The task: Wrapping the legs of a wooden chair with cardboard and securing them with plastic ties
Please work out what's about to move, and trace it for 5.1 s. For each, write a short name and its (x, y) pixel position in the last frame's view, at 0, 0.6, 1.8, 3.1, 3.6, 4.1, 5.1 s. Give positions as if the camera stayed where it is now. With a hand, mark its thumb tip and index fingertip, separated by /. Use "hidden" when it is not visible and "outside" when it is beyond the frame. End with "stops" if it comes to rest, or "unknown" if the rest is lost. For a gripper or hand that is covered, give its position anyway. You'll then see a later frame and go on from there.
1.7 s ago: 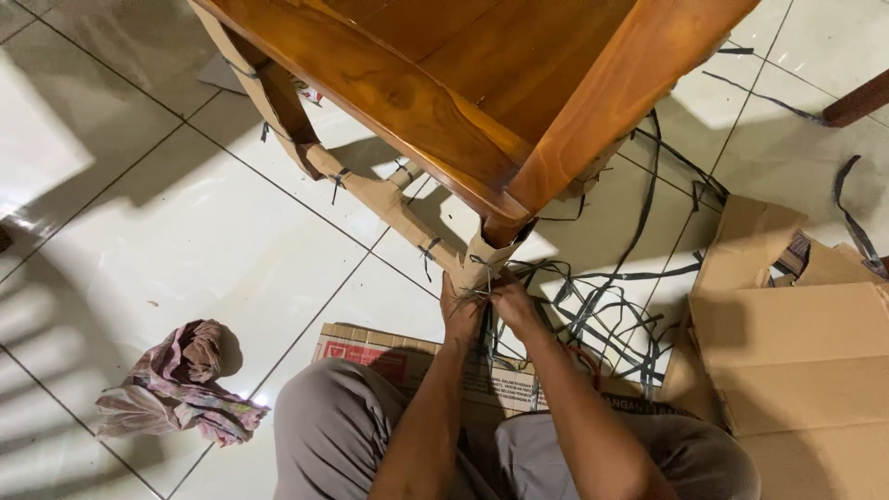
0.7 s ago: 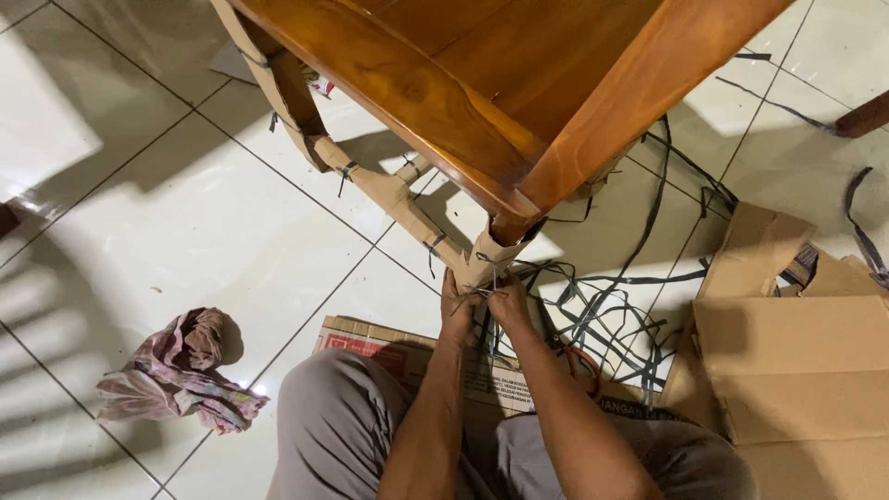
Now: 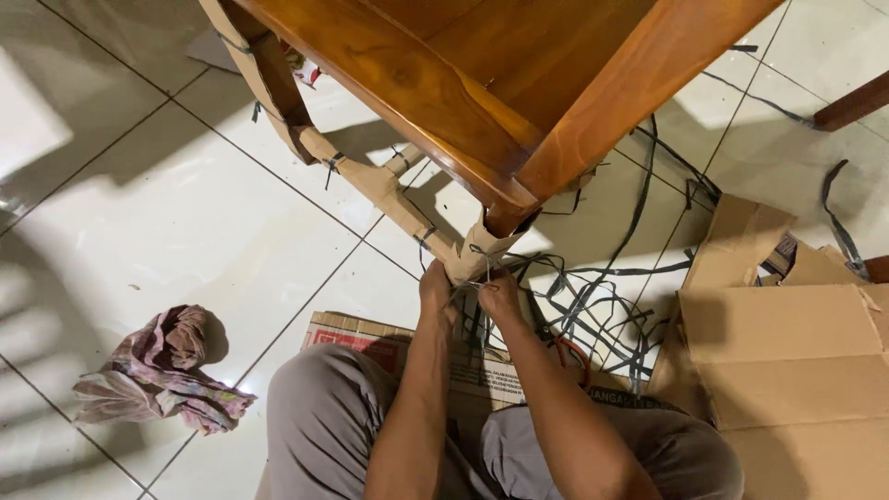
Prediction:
black plastic tie string: (468, 283) (468, 281) (464, 282) (464, 319) (468, 327) (458, 319) (448, 299)
left hand: (442, 255)/(448, 254) (442, 254)/(455, 250) (438, 263)/(443, 264) (455, 317)/(453, 320) (461, 323)/(459, 324) (461, 328)/(463, 325) (412, 294)/(391, 284)
right hand: (482, 279)/(479, 286) (482, 273)/(479, 276) (483, 275)/(476, 283) (475, 367)/(467, 344) (498, 345)/(490, 343) (460, 313)/(456, 309) (473, 314)/(471, 315)

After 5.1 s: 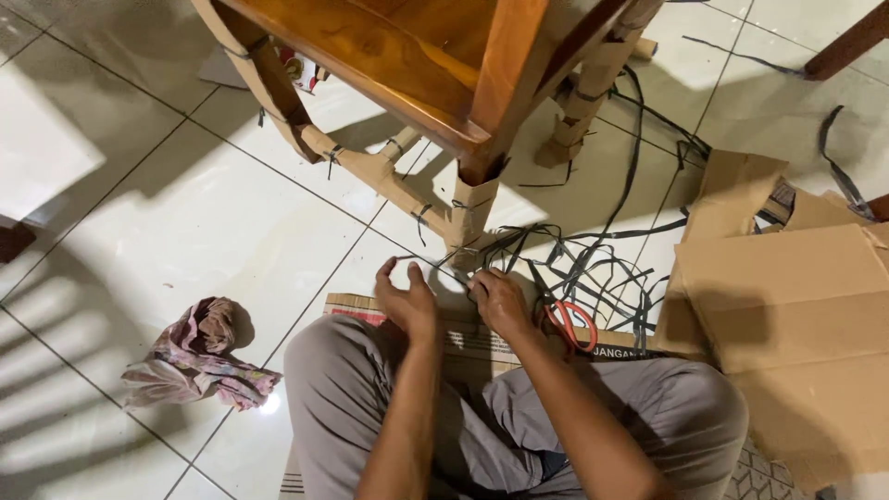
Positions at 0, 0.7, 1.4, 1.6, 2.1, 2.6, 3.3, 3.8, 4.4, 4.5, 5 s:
left hand: (413, 267)/(393, 260) (455, 272)/(465, 276) (461, 297)/(457, 302) (432, 281)/(433, 288) (431, 272)/(432, 284) (451, 280)/(457, 282) (425, 254)/(430, 251) (429, 245)/(433, 241) (435, 246)/(438, 241) (434, 247)/(438, 242) (424, 249)/(428, 246)
right hand: (473, 284)/(472, 285) (469, 284)/(468, 288) (477, 283)/(475, 282) (475, 284)/(473, 283) (475, 287)/(471, 288) (472, 288)/(469, 286) (485, 277)/(475, 278) (482, 281)/(473, 277) (461, 267)/(460, 266) (461, 268)/(458, 265) (466, 278)/(459, 273)

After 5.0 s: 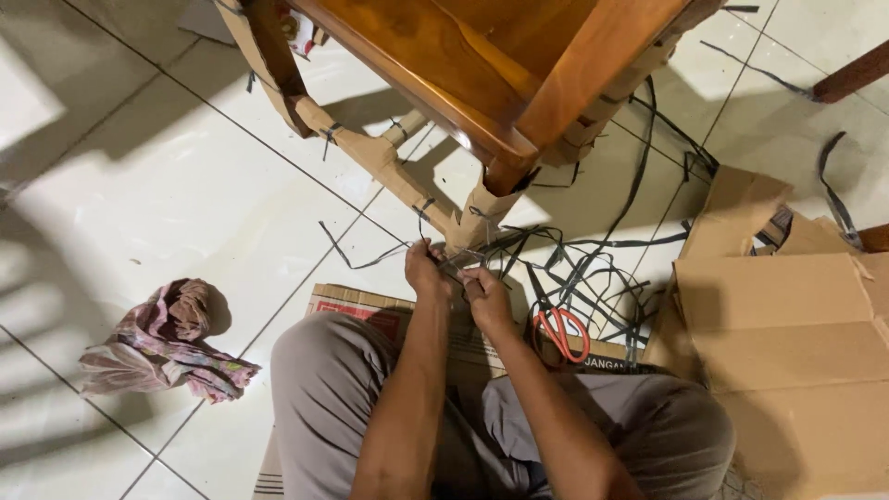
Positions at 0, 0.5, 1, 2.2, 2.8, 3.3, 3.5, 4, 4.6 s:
left hand: (425, 243)/(430, 240) (433, 263)/(442, 268) (451, 277)/(455, 274) (450, 271)/(453, 274) (448, 271)/(448, 275) (448, 271)/(448, 272) (448, 272)/(447, 274) (430, 252)/(440, 256) (430, 248)/(435, 247)
right hand: (468, 279)/(461, 273) (457, 267)/(452, 268) (470, 279)/(458, 268) (458, 277)/(461, 273) (459, 276)/(457, 275) (457, 276)/(454, 274) (457, 279)/(451, 274) (472, 282)/(463, 274) (478, 294)/(468, 287)

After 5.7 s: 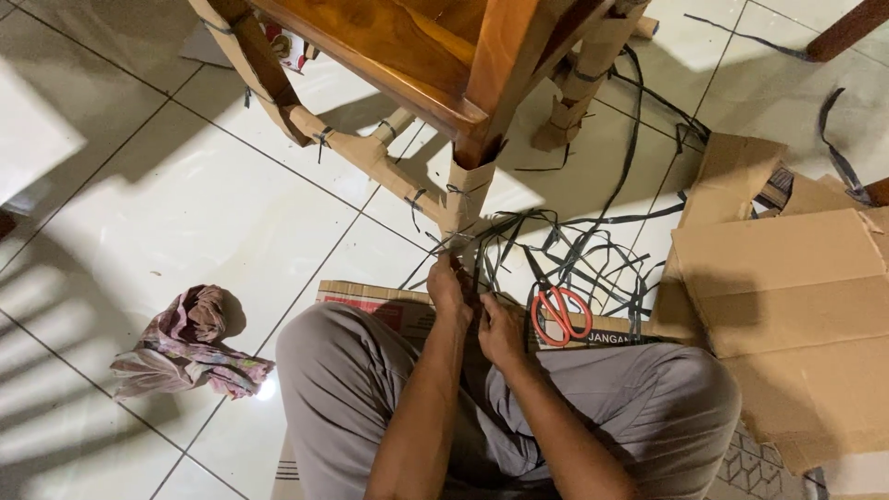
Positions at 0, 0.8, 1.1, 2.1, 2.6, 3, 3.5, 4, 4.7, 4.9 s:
red-handled scissors: (553, 303) (553, 303) (553, 303) (562, 293) (530, 304) (506, 321) (503, 314) (502, 308) (493, 298) (487, 295)
left hand: (449, 253)/(458, 259) (456, 256)/(459, 255) (455, 262)/(460, 257) (459, 281)/(455, 282) (457, 288)/(460, 292) (455, 293)/(457, 290) (453, 296)/(454, 285) stops
right hand: (485, 312)/(477, 298) (480, 319)/(469, 298) (483, 310)/(483, 312) (554, 309)/(556, 304) (523, 303)/(528, 302) (502, 328)/(508, 318) (497, 316)/(502, 314) (500, 310)/(503, 308) (487, 301)/(494, 301) (480, 298)/(487, 295)

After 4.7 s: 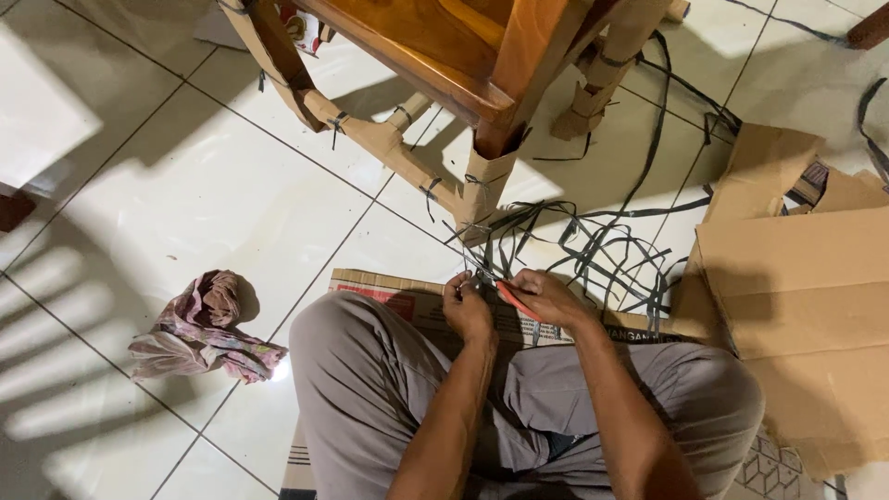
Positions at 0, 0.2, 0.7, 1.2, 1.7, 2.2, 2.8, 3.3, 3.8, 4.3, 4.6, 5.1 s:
red-handled scissors: (506, 290) (500, 286) (512, 292) (539, 300) (513, 301) (502, 293) (536, 300) (554, 310) (559, 312) stops
black plastic tie string: (474, 272) (472, 271) (477, 271) (481, 265) (475, 278) (472, 278) (484, 277) (512, 285) (521, 280) (526, 284) (512, 277) hidden
left hand: (466, 284)/(467, 272) (464, 287)/(466, 273) (469, 278)/(467, 273) (484, 268)/(488, 269) (472, 287)/(474, 285) (466, 291)/(465, 281) (483, 289)/(486, 284) (531, 296)/(533, 294) (531, 303)/(527, 296) (525, 303)/(521, 305) (506, 285)/(502, 290) (449, 205)/(450, 201)
right hand: (500, 293)/(506, 293) (492, 289)/(500, 287) (507, 293)/(512, 293) (528, 299)/(533, 295) (521, 305)/(521, 302) (502, 293)/(506, 293) (533, 308)/(537, 296) (544, 317)/(558, 302) (532, 304)/(535, 284) (544, 300)/(539, 295) (534, 296)/(528, 290) (447, 178)/(509, 146)

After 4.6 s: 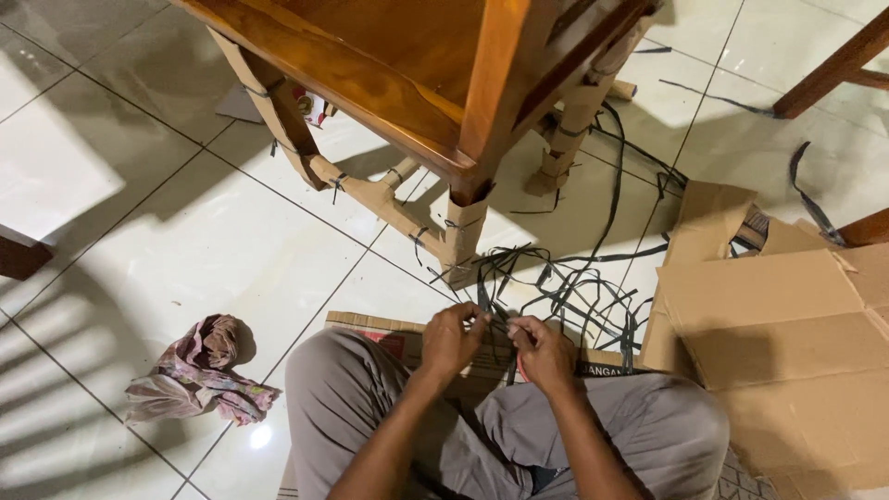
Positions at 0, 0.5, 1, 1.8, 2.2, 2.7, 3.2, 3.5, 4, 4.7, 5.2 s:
wooden chair with cardboard-wrapped legs: (438, 83) (438, 83) (374, 45) (416, 51) (438, 59) (480, 16) (525, 11) (541, 9) (545, 37) (527, 50) (553, 43)
left hand: (487, 317)/(484, 322) (435, 245)/(436, 243) (421, 215)/(423, 211) (293, 182)/(258, 168) (301, 178)/(270, 169) (379, 177)/(336, 185) (392, 166)/(371, 159) (420, 210)/(388, 197) (435, 239)/(394, 222) (413, 235)/(382, 225) (428, 239)/(389, 227)
right hand: (513, 330)/(509, 324) (432, 223)/(483, 197) (448, 209)/(475, 190) (497, 250)/(527, 236) (509, 258)/(530, 246) (588, 176)/(623, 164) (627, 160)/(623, 170) (624, 145)/(623, 144) (611, 131)/(624, 145) (631, 186)/(633, 193) (588, 259)/(587, 252)

